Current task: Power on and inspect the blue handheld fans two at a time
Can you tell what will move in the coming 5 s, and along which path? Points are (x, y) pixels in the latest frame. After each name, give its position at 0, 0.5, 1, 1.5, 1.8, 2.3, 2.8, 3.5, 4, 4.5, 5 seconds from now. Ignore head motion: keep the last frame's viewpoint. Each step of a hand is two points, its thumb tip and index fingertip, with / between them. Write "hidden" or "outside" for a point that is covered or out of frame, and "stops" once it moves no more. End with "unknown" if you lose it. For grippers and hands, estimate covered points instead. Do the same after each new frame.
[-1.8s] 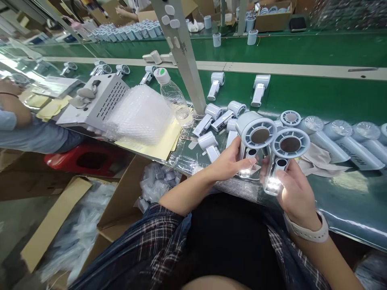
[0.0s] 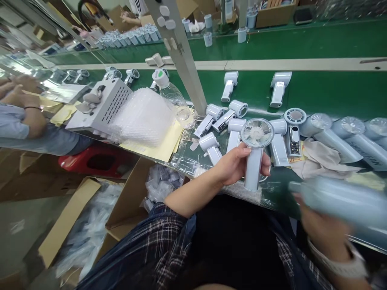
light blue handheld fan: (255, 151) (267, 156) (275, 159) (274, 170) (263, 188) (250, 179) (222, 160) outside outside (382, 202) (363, 202)
light blue handheld fan: (342, 201) (313, 169) (322, 168) (316, 190) (311, 208) (344, 197) (383, 183) outside hidden hidden hidden
light blue handheld fan: (229, 85) (229, 85) (229, 85) (229, 85) (229, 85) (229, 85) (229, 85) (229, 85) (229, 85) (221, 106) (208, 141)
light blue handheld fan: (279, 87) (279, 87) (279, 87) (279, 87) (279, 87) (279, 87) (279, 87) (279, 87) (308, 73) (275, 100) (242, 126)
left hand: (254, 148)/(264, 155) (266, 165)/(266, 150) (266, 177)/(259, 155) (270, 184)/(268, 159) (263, 182)/(275, 175) unknown
right hand: (302, 189)/(294, 184) (329, 168)/(294, 172) (331, 167)/(315, 155) unknown

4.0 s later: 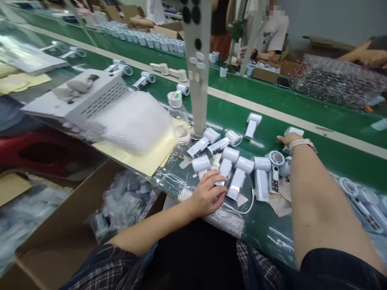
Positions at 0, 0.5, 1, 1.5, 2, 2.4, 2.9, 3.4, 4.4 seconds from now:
light blue handheld fan: (339, 243) (335, 245) (328, 250) stops
light blue handheld fan: (252, 124) (245, 136) (228, 167) (227, 169) (222, 174) (216, 174) (221, 181) (233, 180) (241, 181)
light blue handheld fan: (293, 135) (271, 148) (244, 164) (248, 164) (240, 167) (239, 165) (241, 169) (286, 199) (267, 196)
left hand: (220, 192)/(226, 192) (231, 173)/(237, 156) (220, 161)/(238, 167) (208, 159)/(234, 172) (204, 169)/(231, 176) (198, 162)/(227, 177) (203, 175)/(229, 180) (232, 186)/(233, 179) (243, 208)/(241, 187)

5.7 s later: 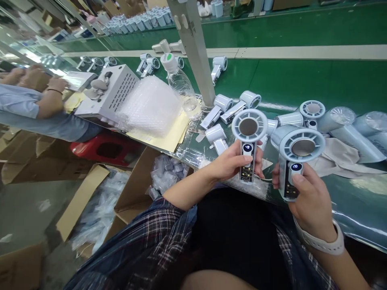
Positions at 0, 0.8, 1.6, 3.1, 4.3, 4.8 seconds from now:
light blue handheld fan: (249, 141) (249, 138) (257, 143) (269, 151) (192, 137) (221, 147)
light blue handheld fan: hidden (303, 152) (296, 160) (310, 159) hidden hidden
left hand: (256, 160)/(261, 149) (256, 156)/(249, 142) (252, 144)/(249, 144) (267, 172)/(257, 150) (183, 102)/(196, 96) (229, 162)/(220, 120)

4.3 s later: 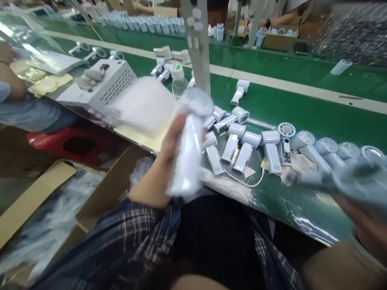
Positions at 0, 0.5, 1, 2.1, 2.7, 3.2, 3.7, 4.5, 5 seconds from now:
light blue handheld fan: (190, 141) (216, 152) (256, 156) (252, 162) (254, 160) (260, 164) (252, 164) (183, 172) (133, 178)
light blue handheld fan: (239, 91) (239, 91) (239, 91) (239, 91) (239, 91) (239, 91) (239, 91) (239, 91) (243, 84)
bubble wrap bag: hidden hidden hidden hidden (148, 114) (184, 128) (204, 141) (163, 161) (133, 176)
left hand: (188, 110)/(197, 106) (221, 166)/(216, 128) (246, 172)/(246, 137) (247, 161)/(238, 157) (145, 133)/(156, 130) (196, 128)/(200, 129) (241, 148)/(245, 141) unknown

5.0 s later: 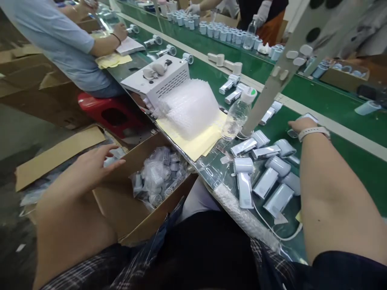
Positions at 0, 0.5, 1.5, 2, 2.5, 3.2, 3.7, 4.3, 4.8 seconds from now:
light blue handheld fan: (316, 132) (310, 119) hidden hidden (333, 211) (323, 185) (320, 186) (317, 190) (331, 204)
light blue handheld fan: (272, 111) (289, 121) (303, 196) (315, 221) (307, 221) (294, 178) (291, 184) (276, 181) (289, 199)
left hand: (126, 157)/(120, 152) (204, 159)/(205, 160) (290, 167)/(320, 195) (319, 213)/(305, 217) (298, 218)/(302, 210) (276, 155)/(303, 182) (279, 179)/(284, 189) (259, 166)/(276, 191) (273, 197)/(284, 205)

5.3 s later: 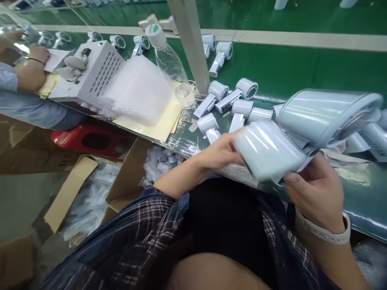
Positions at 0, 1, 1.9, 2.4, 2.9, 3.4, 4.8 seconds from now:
light blue handheld fan: (323, 125) (309, 139) (301, 144) (303, 145) (295, 144) (295, 145) (302, 140)
light blue handheld fan: (266, 151) (254, 132) (254, 134) (254, 131) (250, 129) (251, 129) (257, 129)
left hand: (253, 153)/(261, 136) (260, 164)/(254, 139) (261, 160)/(256, 142) (259, 153)/(257, 137) (260, 154)/(251, 134) (262, 159)/(250, 136) (252, 133)/(264, 136)
right hand: (273, 165)/(279, 149) (283, 160)/(286, 152) (280, 160)/(279, 153) (282, 160)/(280, 153) (288, 154)/(279, 152) (298, 155)/(280, 153) (311, 141)/(284, 149)

